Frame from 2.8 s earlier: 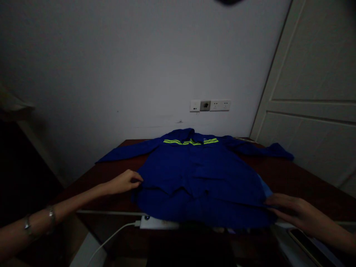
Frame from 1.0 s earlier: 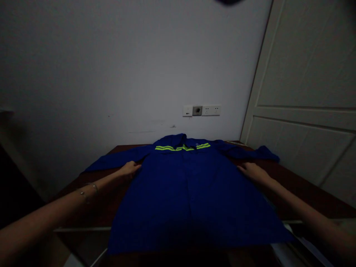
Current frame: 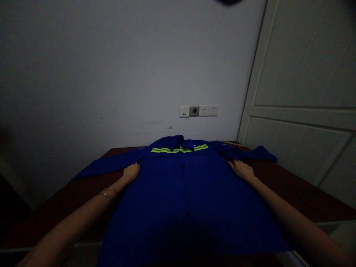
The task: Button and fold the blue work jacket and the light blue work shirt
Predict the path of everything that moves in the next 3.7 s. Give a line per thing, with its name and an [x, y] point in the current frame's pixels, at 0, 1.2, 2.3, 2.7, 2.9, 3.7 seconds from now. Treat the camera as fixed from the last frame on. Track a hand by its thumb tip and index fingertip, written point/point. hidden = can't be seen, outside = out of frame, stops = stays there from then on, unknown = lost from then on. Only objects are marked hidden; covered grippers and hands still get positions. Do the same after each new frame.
blue work jacket with reflective stripes: [185, 185] [187, 186] [187, 179] [181, 178] stops
left hand: [140, 165]/[137, 168] [182, 162]/[179, 168] [179, 159]/[178, 156] [160, 177]/[163, 169] [149, 180]/[155, 172] [112, 164]/[113, 164]
right hand: [229, 163]/[234, 166] [197, 249]/[187, 236] [202, 225]/[191, 212] [199, 174]/[195, 167] [206, 172]/[203, 165] [166, 164]/[164, 159]

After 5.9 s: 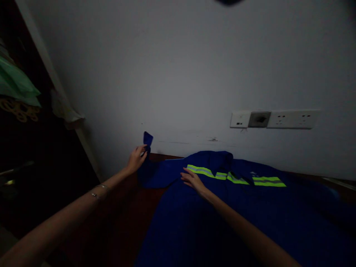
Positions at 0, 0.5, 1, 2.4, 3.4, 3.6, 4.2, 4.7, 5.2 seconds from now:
blue work jacket with reflective stripes: [229, 221] [242, 250] [242, 250] [237, 223] [239, 224] stops
left hand: [146, 154]/[147, 147] [202, 215]/[209, 206] [218, 167]/[217, 157] [230, 171]/[237, 168] [224, 171]/[227, 171] [223, 168]/[225, 168] [228, 173]/[226, 173] [232, 181]/[236, 173] [229, 178]/[236, 169]
right hand: [183, 175]/[183, 168] [220, 192]/[218, 181] [226, 178]/[224, 169] [243, 184]/[241, 185] [248, 179]/[242, 179] [246, 176]/[240, 174] [246, 174]/[241, 176] [245, 177]/[237, 178] [253, 177]/[240, 172]

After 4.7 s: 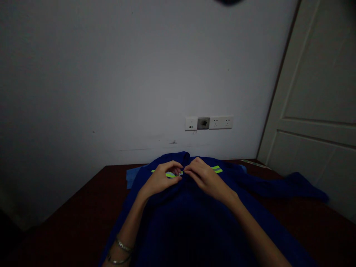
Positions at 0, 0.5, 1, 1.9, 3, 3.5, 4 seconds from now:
left hand: [180, 178]/[184, 170] [179, 176]/[184, 167] [177, 173]/[181, 162] [179, 172]/[179, 174] [168, 159]/[172, 156] [166, 158]/[166, 160] [164, 163]/[165, 165]
right hand: [188, 173]/[183, 175] [191, 171]/[184, 169] [187, 170]/[182, 167] [189, 167]/[188, 166] [194, 171]/[189, 167] [196, 168]/[191, 168] [197, 166]/[193, 168]

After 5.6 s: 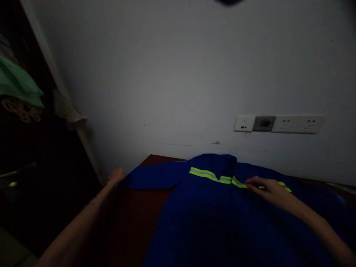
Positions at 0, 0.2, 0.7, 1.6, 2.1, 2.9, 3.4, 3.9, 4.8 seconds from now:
blue work jacket with reflective stripes: [233, 225] [233, 225] [233, 225] [244, 223] [240, 217] [238, 214] [241, 217] [247, 219] [248, 219]
right hand: [247, 186]/[243, 185] [234, 198]/[231, 187] [235, 225]/[227, 207] outside outside outside outside unknown

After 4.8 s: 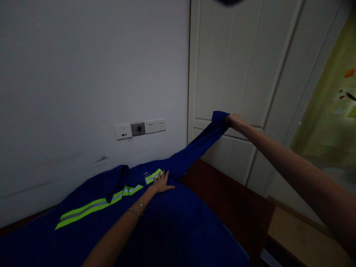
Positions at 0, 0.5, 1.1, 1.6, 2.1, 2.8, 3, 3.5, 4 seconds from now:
blue work jacket with reflective stripes: [143, 225] [143, 220] [143, 215] [143, 209] [143, 208] [142, 213] [143, 211] [143, 212] [143, 217]
left hand: [175, 187]/[168, 171] [173, 172]/[168, 166] [178, 179]/[172, 169] [182, 146]/[182, 139] [175, 142]/[177, 144] [178, 157]/[175, 150] [176, 175]/[167, 164] [176, 177]/[170, 167] [173, 170]/[171, 165]
right hand: [223, 121]/[223, 120] [218, 120]/[218, 119] [207, 115]/[203, 113] [189, 142]/[187, 141] [194, 142]/[195, 148] [202, 128]/[201, 128] [215, 119]/[210, 118] [217, 115]/[212, 113] [206, 138]/[203, 139]

